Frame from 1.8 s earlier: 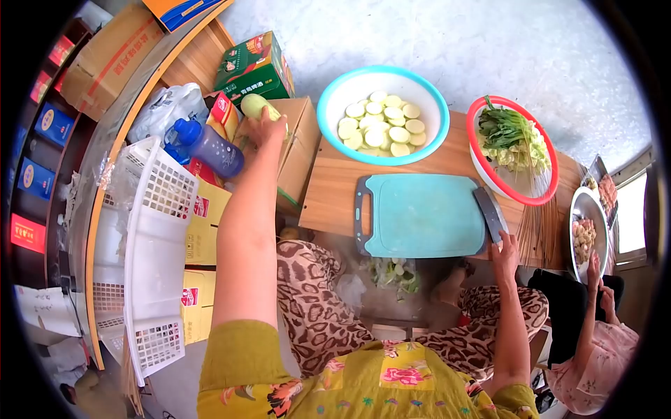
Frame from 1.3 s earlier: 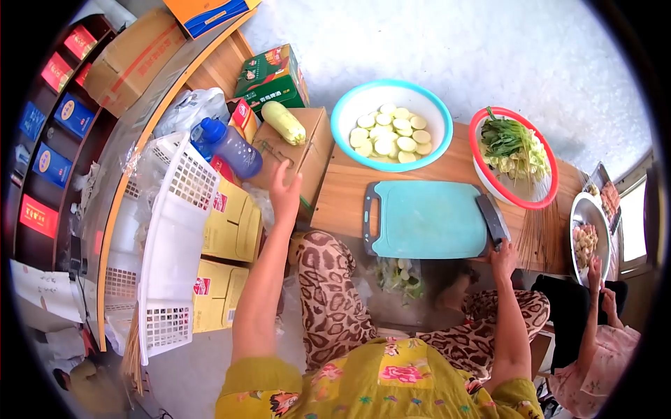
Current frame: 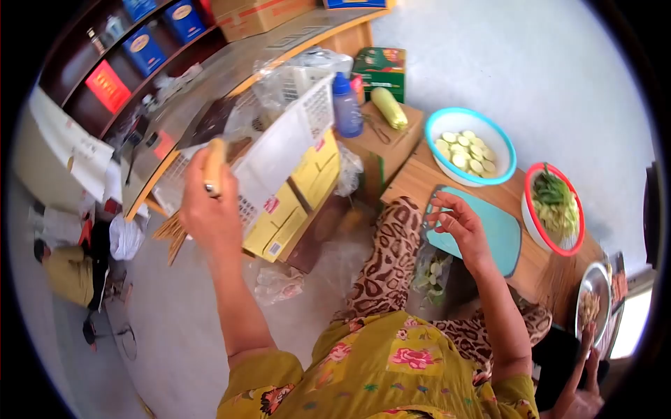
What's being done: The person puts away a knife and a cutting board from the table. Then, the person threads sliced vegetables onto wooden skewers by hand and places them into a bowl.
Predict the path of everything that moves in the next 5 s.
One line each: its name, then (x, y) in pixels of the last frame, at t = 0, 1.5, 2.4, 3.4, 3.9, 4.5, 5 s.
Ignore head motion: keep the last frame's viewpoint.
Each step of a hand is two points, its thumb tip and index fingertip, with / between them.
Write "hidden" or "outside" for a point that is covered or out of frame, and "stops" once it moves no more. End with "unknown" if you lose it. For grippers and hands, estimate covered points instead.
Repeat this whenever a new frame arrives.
cleaver with wooden handle: (214, 166) (212, 182) stops
turquoise cutting board: (477, 230) (477, 231) (478, 258) (276, 305) (251, 289) (284, 267) (279, 268)
left hand: (223, 168)/(205, 148) (301, 200)/(296, 183) (421, 254)/(430, 233) (231, 301)/(223, 302) (219, 279)/(222, 282) (246, 247)/(250, 250) (244, 259)/(243, 255)
right hand: (437, 216)/(435, 195) (478, 255)/(468, 257) (506, 290)/(492, 279) (421, 238)/(406, 251) (473, 235)/(461, 239) (485, 253)/(474, 256) (483, 256)/(473, 258)

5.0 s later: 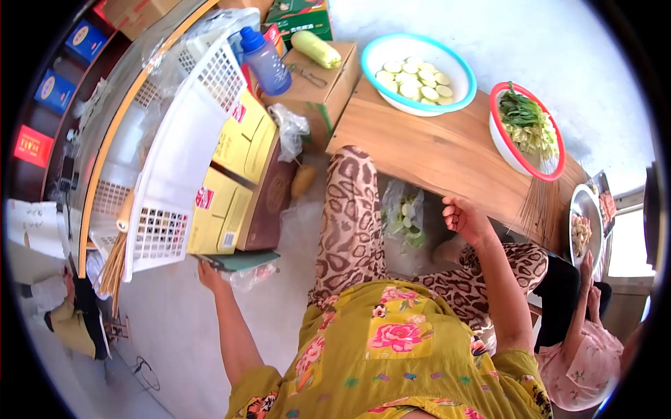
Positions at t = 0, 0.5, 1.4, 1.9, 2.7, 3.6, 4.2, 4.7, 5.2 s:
turquoise cutting board: (238, 260) (232, 266) (238, 261) (278, 248) stops
blue-rimmed basin of zucchini slices: (418, 74) (418, 74) (418, 74) (418, 74) (429, 120) (430, 142) stops
left hand: (203, 261)/(202, 255) (202, 268)/(204, 270) (204, 261)/(202, 257) (247, 244)/(257, 240) (359, 187)/(369, 182) (425, 122)/(427, 122) (425, 158)/(426, 150) (425, 165)/(426, 158) (424, 163)/(425, 157)
right hand: (458, 196)/(447, 201) (440, 181)/(430, 185) (445, 185)/(436, 188) (449, 122)/(442, 123) (456, 171)/(448, 170) (522, 228)/(523, 228) (503, 221)/(507, 227) (520, 225)/(523, 226) (523, 233)/(526, 235)

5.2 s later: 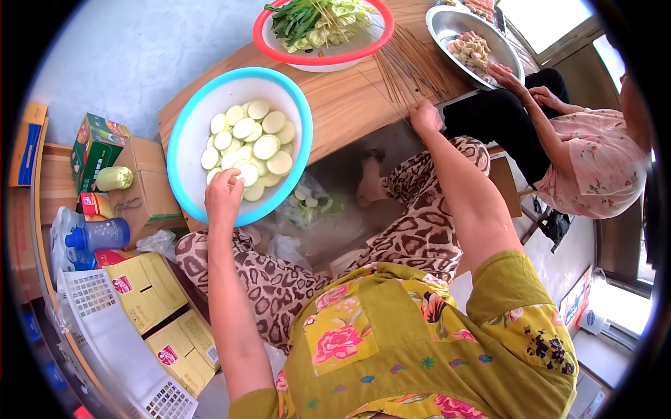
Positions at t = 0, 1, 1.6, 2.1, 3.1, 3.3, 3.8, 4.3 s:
wooden skewer: hidden (388, 81) (386, 85) (387, 98) (292, 183) (257, 184) (256, 177) (241, 200)
round zucchini slice: hidden hidden hidden (226, 185) (194, 158) (180, 156) (168, 162) (161, 177)
left hand: (241, 181)/(238, 173) (237, 185)/(234, 178) (235, 183)/(231, 176) (233, 185)/(228, 176) (178, 158)/(190, 147) (165, 164)/(179, 145) (155, 177)/(170, 150) (149, 190)/(163, 161)
right hand: (412, 111)/(417, 109) (402, 112)/(409, 109) (391, 103)/(393, 106) (383, 155)/(383, 152) (336, 221)/(326, 224) (324, 231)/(315, 233) (320, 238)/(310, 239) (312, 248)/(301, 242)

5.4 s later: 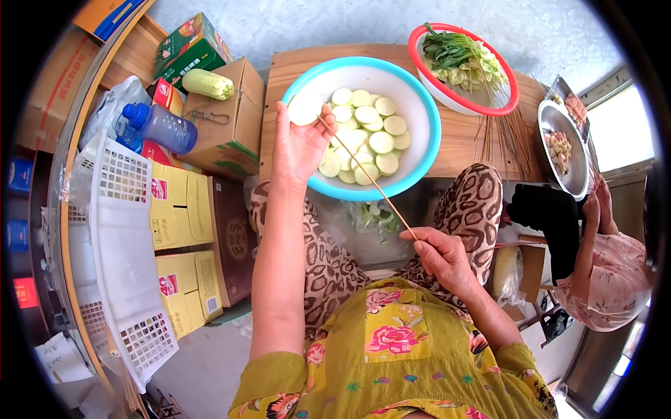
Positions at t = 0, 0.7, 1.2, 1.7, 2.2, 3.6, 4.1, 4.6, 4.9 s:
wooden skewer: (370, 179) (367, 178) (367, 175) (372, 147) (386, 155) (354, 172) (354, 171) (389, 162) (411, 156)
round zucchini slice: (304, 109) (306, 111) (316, 112) (353, 119) (361, 125) (308, 111) stops
left hand: (276, 102)/(320, 99) (281, 103)/(322, 100) (292, 103)/(330, 103) (321, 104)/(363, 108) (350, 117)/(369, 115) (286, 105)/(318, 102) stops
right hand: (418, 245)/(406, 237) (414, 242)/(402, 235) (410, 237)/(399, 228) (404, 201)/(394, 194) (412, 200)/(403, 192) (391, 230)/(380, 219) (388, 227)/(377, 218) unknown

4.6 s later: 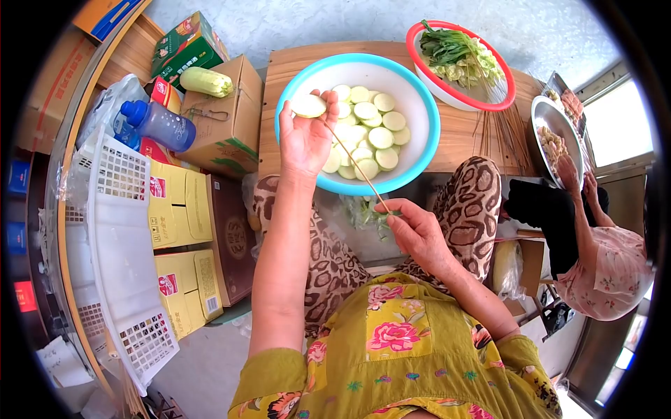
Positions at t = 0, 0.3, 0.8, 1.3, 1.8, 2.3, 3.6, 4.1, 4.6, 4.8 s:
wooden skewer: (391, 155) (413, 150) (463, 139) stops
thin metal skewer: hidden hidden (481, 137) (481, 137) (481, 137) (476, 143) (508, 179) (520, 174) (403, 179) (390, 193)
round zucchini slice: (307, 106) (305, 107) (322, 105) (338, 102) (338, 102) (334, 104) (336, 104) (339, 120) (336, 126) (335, 127)
left hand: (288, 101)/(319, 93) (285, 103)/(317, 95) (304, 98)/(330, 90) (321, 93)/(344, 89) (323, 93)/(346, 89) (317, 94)/(341, 90) (316, 96)/(344, 93) (316, 114)/(350, 108) (311, 119)/(347, 112) (311, 120)/(346, 113)

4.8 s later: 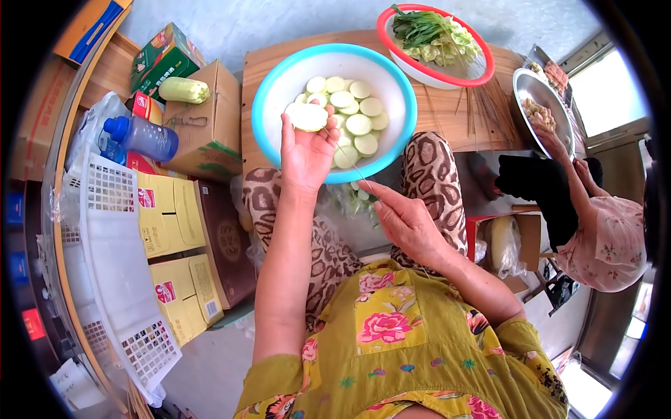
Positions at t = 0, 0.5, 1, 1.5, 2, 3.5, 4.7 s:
thin metal skewer: (355, 170) (361, 170) (365, 167) (355, 160) (379, 153) (354, 164) (355, 162)
round zucchini slice: (307, 117) (308, 118) (308, 118) (315, 121) (304, 118) (307, 119) (323, 123)
right hand: (380, 207)/(367, 185) (381, 205)/(369, 188) (386, 201)/(369, 201) (383, 194)/(377, 197) (436, 185)/(405, 162) (374, 194)/(363, 181) (368, 183)/(356, 172)

